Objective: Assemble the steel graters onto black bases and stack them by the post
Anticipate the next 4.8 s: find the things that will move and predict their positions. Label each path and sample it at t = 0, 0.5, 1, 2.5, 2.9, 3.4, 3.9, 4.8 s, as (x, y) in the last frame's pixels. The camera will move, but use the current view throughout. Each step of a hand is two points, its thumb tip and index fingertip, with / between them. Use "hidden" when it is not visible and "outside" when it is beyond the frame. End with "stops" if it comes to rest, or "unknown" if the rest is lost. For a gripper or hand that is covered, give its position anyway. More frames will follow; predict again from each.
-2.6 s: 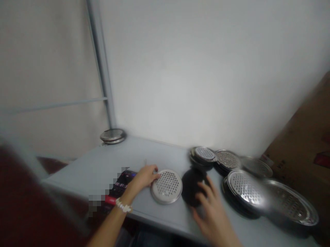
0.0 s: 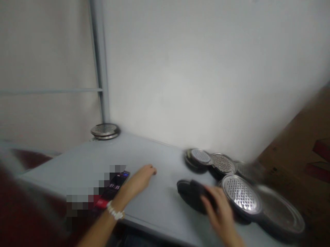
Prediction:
round black base: (196, 196) (186, 192) (185, 190) (189, 188) stops
left hand: (147, 177)/(156, 176) (147, 176)/(153, 175) (148, 175)/(153, 173) (181, 200)/(183, 206) (180, 201)/(181, 208) (182, 202)/(182, 208) stops
right hand: (204, 199)/(202, 187) (182, 172)/(179, 170) (197, 200)/(195, 194) (190, 206)/(186, 209) (190, 207)/(185, 211) (190, 207)/(184, 209) (188, 216)/(177, 202) (191, 207)/(186, 210)

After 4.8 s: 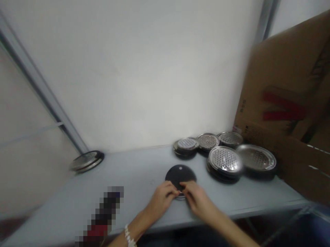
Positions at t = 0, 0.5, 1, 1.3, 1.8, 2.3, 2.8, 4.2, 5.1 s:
small metal hinge pin: (180, 192) (180, 188) (179, 183) (179, 181) (182, 175) (182, 177) (177, 182) (180, 185) (180, 185)
left hand: (178, 193)/(180, 199) (177, 187)/(178, 182) (178, 186)/(180, 187) (167, 176)/(171, 173) (149, 183)/(151, 180) (150, 178)/(152, 182) (177, 188)/(177, 195) (177, 190)/(181, 194) (176, 190)/(180, 192)
right hand: (186, 193)/(182, 197) (180, 192)/(177, 192) (178, 188)/(173, 190) (180, 185)/(176, 188) (181, 180)/(180, 190) (180, 182)/(182, 194) (178, 183)/(174, 187) (179, 182)/(180, 197) (179, 181)/(180, 196)

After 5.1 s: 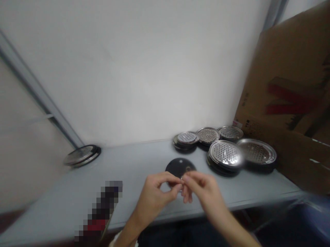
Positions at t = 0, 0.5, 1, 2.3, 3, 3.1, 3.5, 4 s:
small metal hinge pin: (183, 179) (182, 175) (183, 172) (183, 175) (184, 179) (184, 179) (186, 176) (187, 176)
left hand: (179, 185)/(183, 186) (179, 179)/(184, 182) (176, 181)/(180, 184) (183, 176)/(183, 180) (186, 183)/(184, 185) (185, 181)/(183, 183) (182, 180)/(186, 179) (184, 179)/(187, 179)
right hand: (183, 176)/(182, 190) (185, 172)/(181, 186) (187, 176)/(182, 182) (187, 178)/(184, 187) (189, 181)/(184, 187) (189, 183)/(183, 187) (190, 179)/(185, 183) (191, 178)/(187, 184)

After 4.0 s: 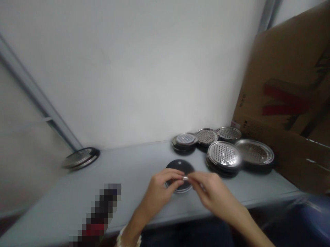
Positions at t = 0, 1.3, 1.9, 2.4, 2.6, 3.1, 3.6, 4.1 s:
small metal hinge pin: (185, 178) (182, 180) (181, 180) (179, 186) (179, 185) (179, 181) (179, 181) (184, 181)
left hand: (182, 181)/(185, 181) (181, 179)/(181, 181) (178, 181)/(181, 183) (174, 185)/(178, 190) (175, 185)/(178, 190) (176, 181)/(179, 185) (176, 183)/(180, 185) (182, 184)/(182, 183)
right hand: (189, 180)/(185, 185) (184, 182)/(181, 186) (181, 183)/(179, 186) (185, 187)/(181, 191) (185, 186)/(181, 189) (184, 184)/(179, 184) (185, 184)/(179, 185) (189, 182)/(184, 184)

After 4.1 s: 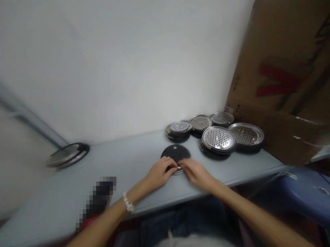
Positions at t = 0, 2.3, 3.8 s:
round perforated steel grater: (176, 162) (61, 152) (57, 150)
small grey perforated disc: (180, 126) (180, 126) (168, 147)
round perforated steel grater: (180, 128) (180, 128) (170, 150)
round black base: (178, 136) (178, 136) (172, 161)
left hand: (177, 170)/(178, 169) (100, 138)/(96, 135) (168, 170)/(169, 162)
right hand: (184, 168)/(179, 169) (192, 174)/(192, 171) (195, 172)/(193, 170)

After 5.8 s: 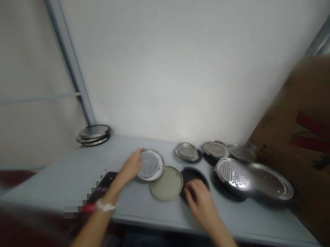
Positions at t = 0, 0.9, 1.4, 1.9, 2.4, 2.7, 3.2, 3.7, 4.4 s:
small grey perforated disc: (149, 165) (163, 187) (168, 199) (162, 178) (149, 161) (149, 165) (149, 169) stops
round perforated steel grater: (150, 166) (163, 194) (165, 205) (164, 207) (164, 204) stops
left hand: (142, 157)/(145, 150) (164, 201)/(169, 174) (166, 225)/(174, 185) (167, 196)/(167, 163) (154, 169)/(150, 153) (154, 174)/(153, 157) (154, 175)/(153, 161) (155, 175)/(154, 162) (153, 170)/(154, 159)
right hand: (189, 190)/(186, 188) (175, 213)/(172, 198) (175, 225)/(176, 212) (177, 228)/(175, 213) (177, 228)/(177, 215) (178, 228)/(177, 216) (179, 227)/(177, 214) stops

